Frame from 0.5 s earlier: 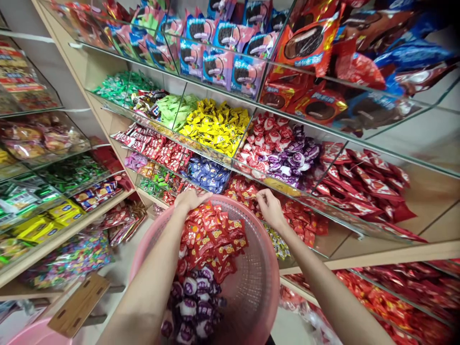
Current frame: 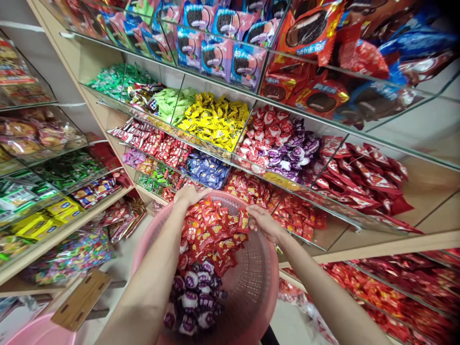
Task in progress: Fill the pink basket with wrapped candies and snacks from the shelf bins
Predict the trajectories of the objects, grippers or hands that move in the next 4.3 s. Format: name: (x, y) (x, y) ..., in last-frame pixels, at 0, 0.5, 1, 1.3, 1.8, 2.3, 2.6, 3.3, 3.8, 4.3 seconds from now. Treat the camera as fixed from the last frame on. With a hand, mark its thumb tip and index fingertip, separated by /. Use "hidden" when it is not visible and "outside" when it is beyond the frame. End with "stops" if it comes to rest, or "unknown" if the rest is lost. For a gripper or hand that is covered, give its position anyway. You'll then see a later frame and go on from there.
small red candy packet: (245, 219) (226, 217) (223, 207) hidden hidden hidden hidden hidden hidden hidden
small red candy packet: hidden hidden hidden hidden (237, 189) (243, 189) (247, 229) (242, 253) stops
right hand: (245, 207)/(247, 211) (228, 224)/(229, 217) (225, 217)/(223, 210) (235, 192)/(236, 190) (232, 195)/(236, 193) (237, 192)/(244, 191) (249, 237)/(255, 231) (246, 253)/(246, 254) (249, 208)/(252, 213) (242, 204)/(242, 195)

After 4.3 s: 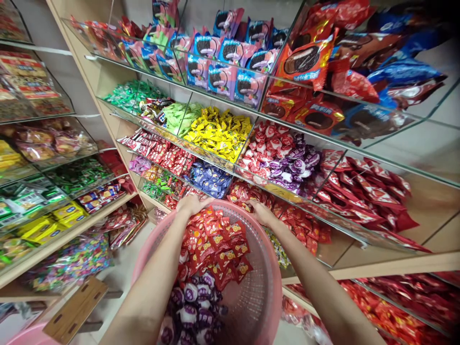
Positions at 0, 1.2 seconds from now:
small red candy packet: (248, 206) (247, 243)
right hand: (244, 214)/(244, 205) (256, 245)/(250, 242)

